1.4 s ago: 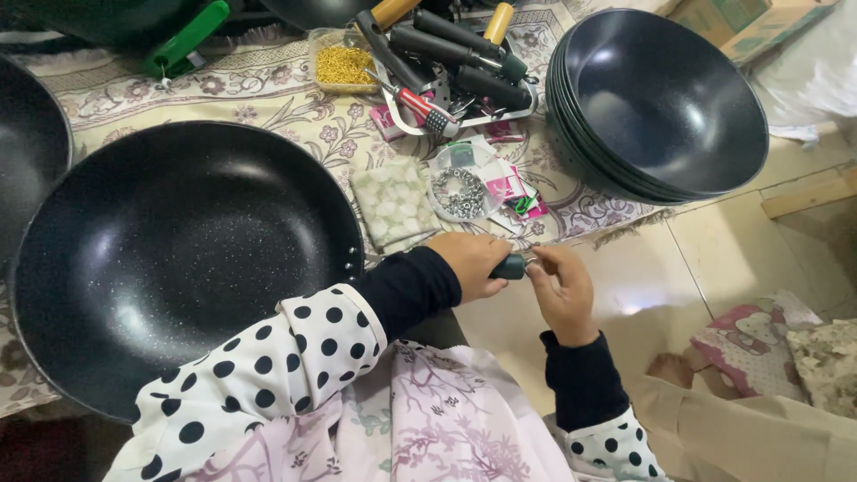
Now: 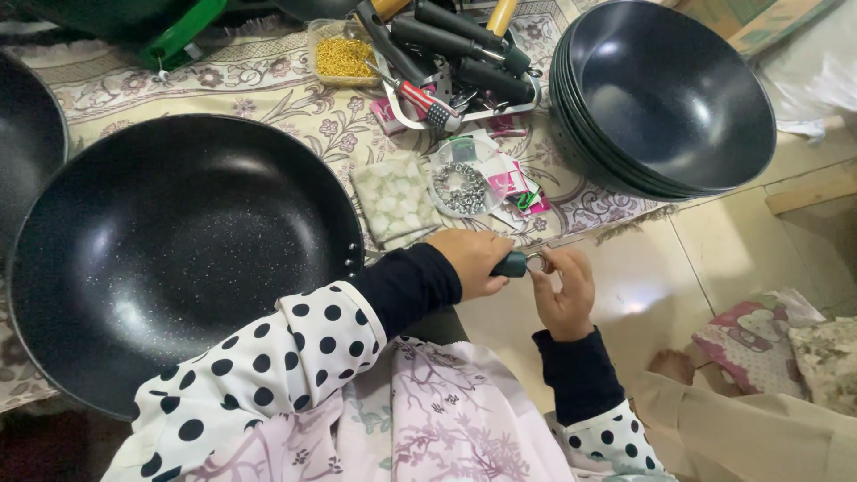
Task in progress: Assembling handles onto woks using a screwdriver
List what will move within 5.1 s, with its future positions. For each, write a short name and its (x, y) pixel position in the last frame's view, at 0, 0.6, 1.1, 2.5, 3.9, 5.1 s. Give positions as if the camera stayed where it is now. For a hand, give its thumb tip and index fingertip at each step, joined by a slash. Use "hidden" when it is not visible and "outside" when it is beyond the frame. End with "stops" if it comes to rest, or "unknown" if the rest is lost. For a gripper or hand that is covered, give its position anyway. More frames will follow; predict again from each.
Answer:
black speckled wok with a black and green handle: (186, 264) (187, 263) (188, 263) (185, 265) (231, 255) (231, 234)
left hand: (505, 282)/(502, 249) (504, 283)/(501, 251) (505, 282)/(503, 250) (500, 282)/(496, 251) (459, 291)/(452, 258) (413, 267)/(401, 239)
right hand: (538, 267)/(545, 248) (532, 260)/(526, 279) (526, 275)/(537, 255) (525, 262)/(523, 256) (562, 263)/(545, 264) (566, 248)/(550, 258)

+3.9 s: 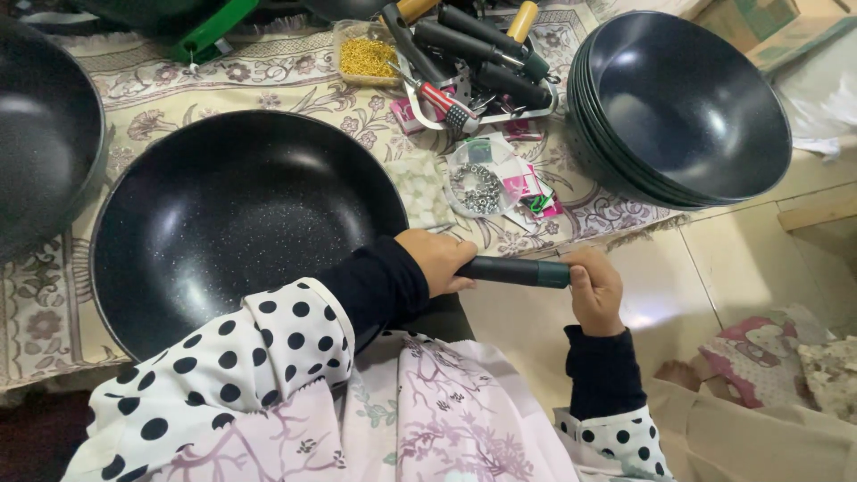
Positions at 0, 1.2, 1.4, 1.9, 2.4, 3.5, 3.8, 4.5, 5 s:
black speckled wok with a black and green handle: (252, 241) (251, 221) stops
left hand: (472, 286)/(465, 254) (426, 262)/(416, 234) (431, 260)/(420, 235) (433, 259)/(420, 236) (441, 269)/(442, 229) (483, 265)/(473, 234) (483, 266)/(473, 235) (473, 265)/(469, 236) (469, 267)/(471, 239)
right hand: (576, 261)/(558, 262) (579, 248)/(562, 258) (564, 253)/(555, 250) (552, 242)/(551, 248) (583, 255)/(568, 261) (580, 246)/(560, 267) (572, 244)/(560, 270) (518, 256)/(542, 233) (546, 254)/(546, 248)

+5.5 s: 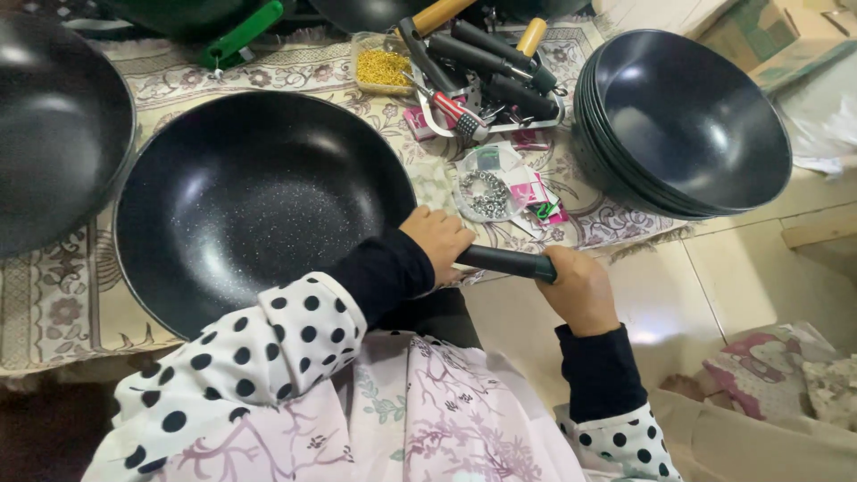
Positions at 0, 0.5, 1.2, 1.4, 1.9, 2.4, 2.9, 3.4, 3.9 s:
black speckled wok with a black and green handle: (266, 221) (270, 222) (275, 222) (273, 218) (270, 215) (271, 220) (273, 224) (261, 230) (267, 239)
left hand: (459, 275)/(465, 238) (388, 338)/(387, 271) (376, 336)/(382, 284) (373, 336)/(381, 280) (404, 299)/(404, 223) (409, 287)/(403, 220) (396, 320)/(396, 260) (293, 363)/(287, 327) (335, 238)/(341, 208)
right hand: (540, 268)/(546, 260) (495, 264)/(500, 243) (486, 257)/(489, 245) (479, 256)/(481, 239) (519, 278)/(528, 241) (535, 271)/(549, 243) (537, 261)/(555, 227) (530, 227)/(539, 191) (506, 218)/(519, 174)

